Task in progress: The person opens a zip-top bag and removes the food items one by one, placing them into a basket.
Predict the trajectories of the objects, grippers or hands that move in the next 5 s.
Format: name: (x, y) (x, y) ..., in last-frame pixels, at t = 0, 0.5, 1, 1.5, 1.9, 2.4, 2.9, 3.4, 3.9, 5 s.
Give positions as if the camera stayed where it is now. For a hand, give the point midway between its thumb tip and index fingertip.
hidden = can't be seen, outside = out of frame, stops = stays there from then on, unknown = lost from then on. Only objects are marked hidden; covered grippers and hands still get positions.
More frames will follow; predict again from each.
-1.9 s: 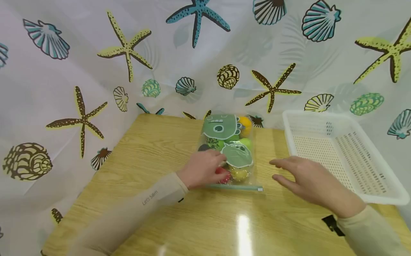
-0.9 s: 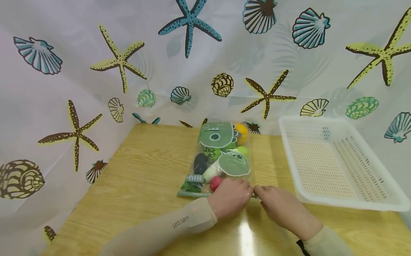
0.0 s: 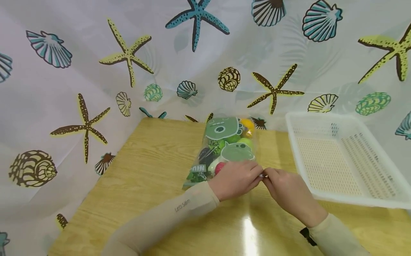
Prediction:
clear zip-top bag with green print: (226, 148) (233, 144) (236, 144) (238, 144) (240, 144) (240, 138) (245, 127) (243, 128) (245, 131) (242, 142)
white radish with green leaves: (215, 165) (219, 165) (224, 165) (229, 165) (232, 163) (232, 141) (233, 133) (232, 133) (233, 139) (234, 148)
yellow potato with dark spots: hidden (252, 160) (254, 156) (260, 152) (262, 149) (265, 140) (265, 134) (263, 133) (262, 138) (258, 148)
red apple: (221, 169) (229, 164) (236, 160) (242, 157) (244, 155) (247, 136) (249, 123) (248, 120) (245, 126) (241, 133)
dark avocado: (206, 155) (211, 157) hidden hidden hidden hidden (213, 129) (212, 127) (213, 128) (225, 123)
round green fruit with black markings: (217, 146) (221, 148) (223, 149) (223, 148) (224, 148) (223, 147) (221, 145) (218, 146) (221, 148) (225, 151)
left hand: (259, 173) (239, 167) (218, 164) (199, 163) (200, 160) (197, 131) (198, 99) (205, 107) (220, 132) (230, 146)
right hand: (262, 175) (270, 166) (277, 159) (284, 157) (287, 155) (292, 136) (298, 111) (296, 102) (293, 111) (260, 123)

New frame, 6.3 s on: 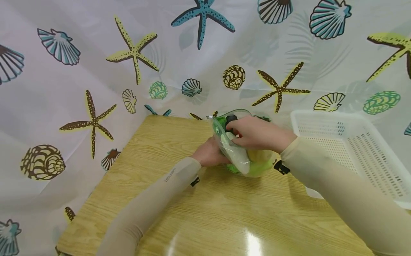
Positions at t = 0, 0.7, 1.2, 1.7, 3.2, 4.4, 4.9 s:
clear zip-top bag with green print: (244, 144) (244, 145) (245, 144) (249, 145) (251, 146) stops
white radish with green leaves: (236, 152) (239, 147) (248, 127) (303, 99) (329, 159) stops
yellow potato with dark spots: (259, 154) (261, 156) (261, 151) (262, 151) (265, 151) (265, 155) (267, 154)
dark avocado: (232, 120) (232, 124) (233, 127) (233, 128) (234, 129) stops
right hand: (230, 138) (231, 129) (249, 115) (309, 91) (320, 133) (253, 136) (265, 145)

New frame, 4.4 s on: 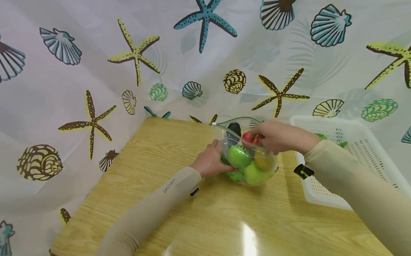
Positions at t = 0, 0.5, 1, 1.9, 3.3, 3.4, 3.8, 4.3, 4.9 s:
clear zip-top bag with green print: (249, 151) (251, 152) (253, 153) (253, 155) (254, 151) (254, 151) stops
yellow potato with dark spots: (264, 159) (264, 160) (268, 161) (266, 160) (266, 137) (270, 133) (308, 128) (320, 143) (316, 159)
right hand: (253, 141) (265, 150) (261, 153) (262, 160) (266, 125) (272, 121) (308, 115) (315, 136) (309, 153)

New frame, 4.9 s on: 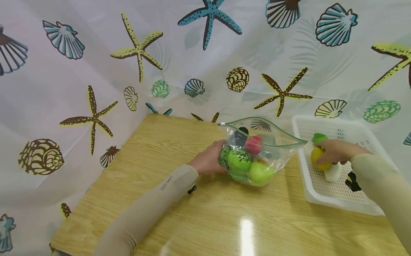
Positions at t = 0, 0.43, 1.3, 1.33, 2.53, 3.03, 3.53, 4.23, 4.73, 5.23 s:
yellow potato with dark spots: (322, 158) (334, 167) stops
red apple: (254, 145) (255, 146) (255, 145) (255, 145) (258, 149) (266, 142) (312, 141) (321, 151) (311, 151) (311, 151)
right hand: (310, 153) (314, 150) (275, 133) (274, 134) (254, 146) (262, 141) (298, 137) (311, 148) (307, 150) (294, 138)

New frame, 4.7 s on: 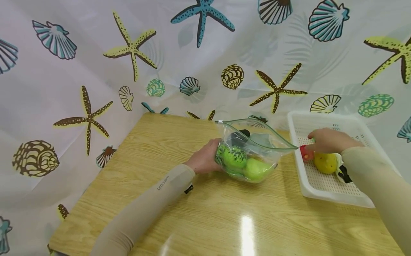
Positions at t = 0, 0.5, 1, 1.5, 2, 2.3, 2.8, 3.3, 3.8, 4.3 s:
dark avocado: (240, 139) (240, 139) (240, 139) (239, 141) (242, 141) (242, 141) (243, 144) (251, 137) (280, 136) (321, 139)
right hand: (302, 145) (289, 133) (257, 139) (245, 140) (244, 139) (243, 139) (241, 142) (249, 136) (276, 135) (313, 137)

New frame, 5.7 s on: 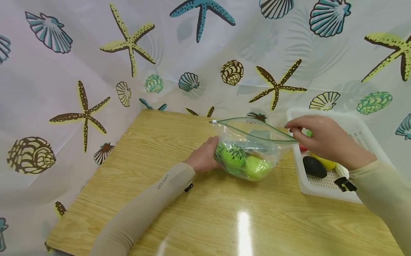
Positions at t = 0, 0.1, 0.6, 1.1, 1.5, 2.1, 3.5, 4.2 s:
round green fruit with black markings: (233, 155) (233, 155) (234, 156) (234, 157) (233, 157) (236, 157) (281, 135) (315, 140)
right hand: (284, 131) (277, 132) (255, 137) (246, 145) (237, 152) (233, 155) (278, 134) (309, 138)

